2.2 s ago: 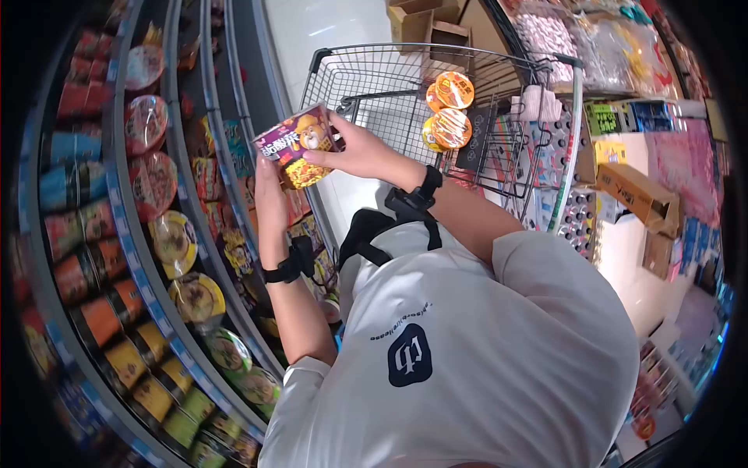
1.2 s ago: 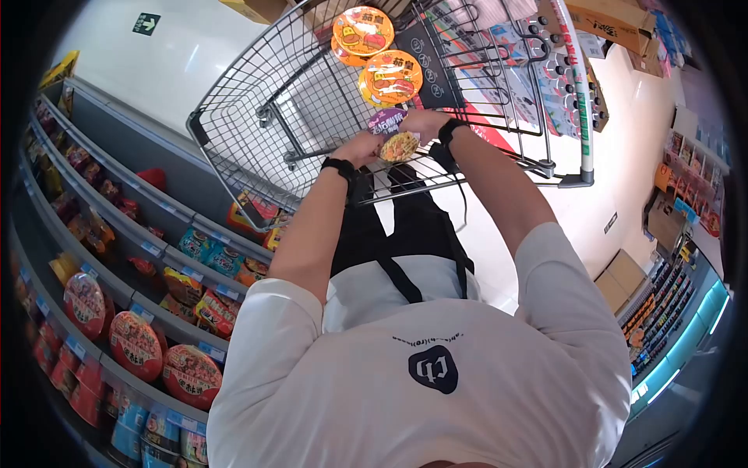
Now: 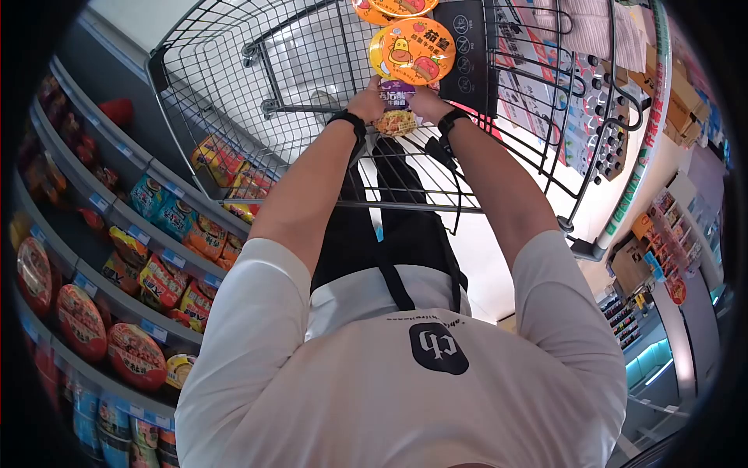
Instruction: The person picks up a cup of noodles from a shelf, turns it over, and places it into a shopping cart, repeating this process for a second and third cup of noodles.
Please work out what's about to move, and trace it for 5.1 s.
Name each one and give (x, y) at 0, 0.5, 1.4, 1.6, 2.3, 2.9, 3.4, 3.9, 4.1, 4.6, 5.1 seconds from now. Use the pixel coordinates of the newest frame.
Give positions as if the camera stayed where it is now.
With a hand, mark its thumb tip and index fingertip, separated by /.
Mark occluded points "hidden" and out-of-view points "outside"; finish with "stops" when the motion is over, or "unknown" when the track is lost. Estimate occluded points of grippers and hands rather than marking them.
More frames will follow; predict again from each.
purple noodle cup: (396, 108) (341, 100) (399, 102) stops
orange noodle cup: (416, 51) (416, 51) (416, 51) (416, 51) (376, 61) (300, 80) stops
yellow noodle cup: (376, 55) (376, 55) (376, 55) (376, 55) (376, 55) (376, 55) (402, 46) (374, 60) (371, 60) (380, 48) (394, 45)
left hand: (382, 100)/(377, 75) (336, 78)/(309, 88) (379, 116)/(393, 93) (381, 107)/(384, 89) (370, 51)/(350, 53) (277, 82)/(263, 72) (388, 57)/(373, 40) (355, 37)/(331, 55) (348, 57)/(335, 54) (372, 71)/(369, 43) (376, 87)/(370, 70)
right hand: (401, 93)/(406, 87) (352, 100)/(357, 86) (404, 98)/(404, 86) (415, 99)/(414, 88) (386, 80)/(390, 72) (356, 86)/(356, 75) (399, 69)/(431, 50) (395, 52)/(393, 64) (380, 77)/(387, 72) (382, 67)/(401, 46) (405, 94)/(413, 74)

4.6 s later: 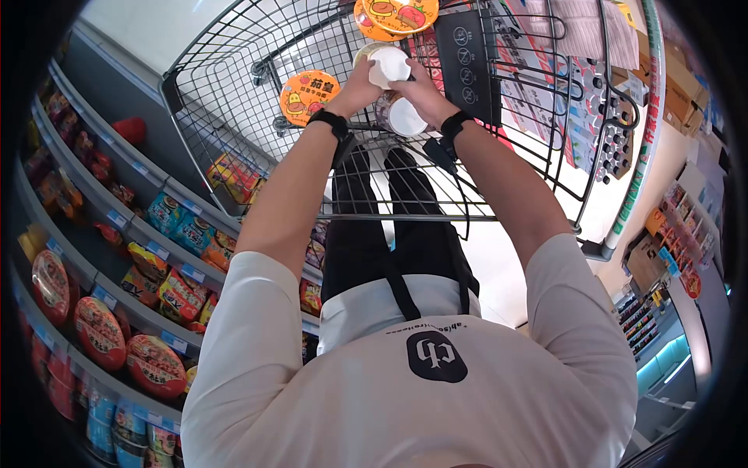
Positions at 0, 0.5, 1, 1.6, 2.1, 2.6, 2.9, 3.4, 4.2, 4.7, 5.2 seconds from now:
purple noodle cup: (403, 116) (405, 115) (405, 114) (390, 101) (381, 93) (410, 126) (412, 126) (407, 116) stops
orange noodle cup: (310, 98) (310, 98) (310, 98) (310, 98) (310, 98) (310, 98) (310, 98) (310, 98) (310, 98) (309, 99) (395, 80)
left hand: (379, 88)/(374, 59) (384, 102)/(377, 86) (398, 121)/(391, 105) (402, 130)/(367, 76) (384, 87)/(361, 79) (389, 95)/(392, 109) (401, 115)/(395, 113) (395, 121)/(395, 107) (389, 122)/(389, 106) (299, 107)/(279, 101) (373, 91)/(357, 66)
right hand: (388, 84)/(405, 61) (412, 108)/(419, 88) (404, 116)/(415, 94) (412, 91)/(411, 87) (403, 73)/(399, 72) (416, 82)/(410, 105) (417, 83)/(413, 106) (411, 108)/(432, 98) (423, 110)/(427, 86) (336, 106)/(338, 78) (414, 90)/(423, 70)

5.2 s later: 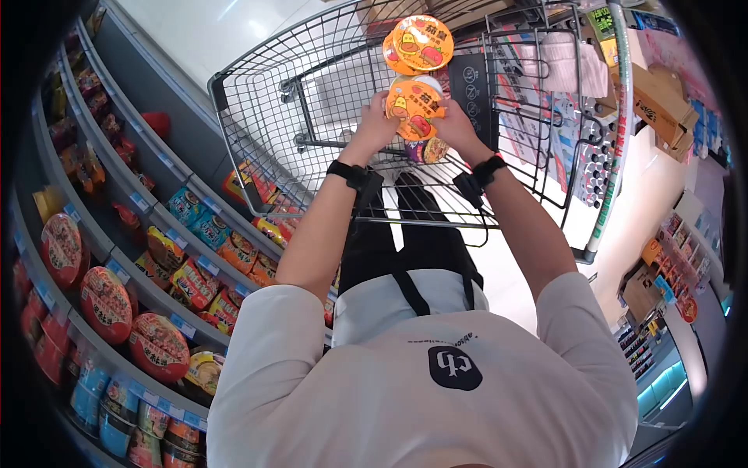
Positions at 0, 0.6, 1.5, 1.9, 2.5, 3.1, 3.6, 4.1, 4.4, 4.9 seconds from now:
orange noodle cup: (415, 109) (438, 97) (426, 107) stops
orange noodle cup: (422, 42) (422, 42) (422, 42) (422, 42) (414, 51) (376, 60) (370, 75) (389, 55) (406, 49) (406, 46)
left hand: (397, 117)/(384, 95) (420, 105)/(411, 85) (376, 147)/(373, 137) (310, 201)/(308, 194) (341, 126)/(342, 121) (335, 46)/(348, 57) (331, 66)/(337, 55) (366, 62)/(362, 62) (354, 86)/(356, 88) (360, 162)/(352, 156)
right hand: (429, 119)/(437, 102) (452, 123)/(450, 106) (438, 179)/(441, 156) (436, 162)/(447, 125) (417, 71)/(448, 42) (400, 60)/(403, 42) (401, 61)/(414, 35) (382, 72)/(415, 28) (393, 68)/(415, 20) (427, 106)/(434, 83)

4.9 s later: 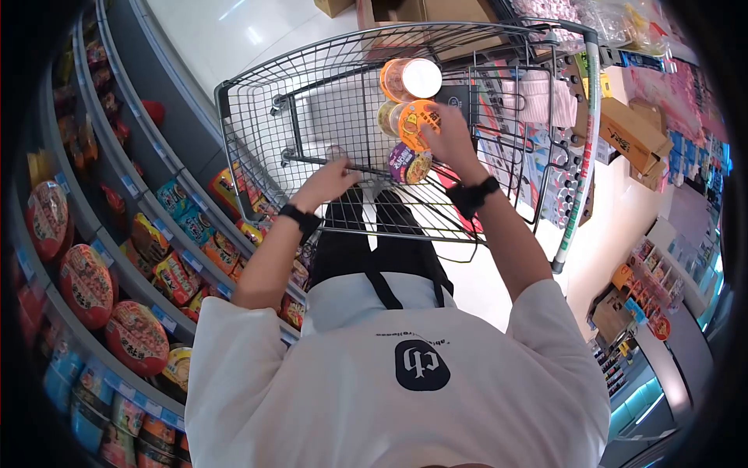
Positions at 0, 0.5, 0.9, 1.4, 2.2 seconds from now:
wire shopping cart: (404, 129) (406, 130) (403, 117) (402, 106) (398, 109)
left hand: (357, 172)/(349, 166) (336, 232)/(327, 216) (333, 222)/(325, 208) (302, 240)/(297, 234) (384, 336)/(386, 331)
right hand: (424, 127)/(431, 108) (461, 233)/(453, 224) (463, 222)/(450, 215) (469, 200)/(458, 195) (459, 201)/(450, 191)

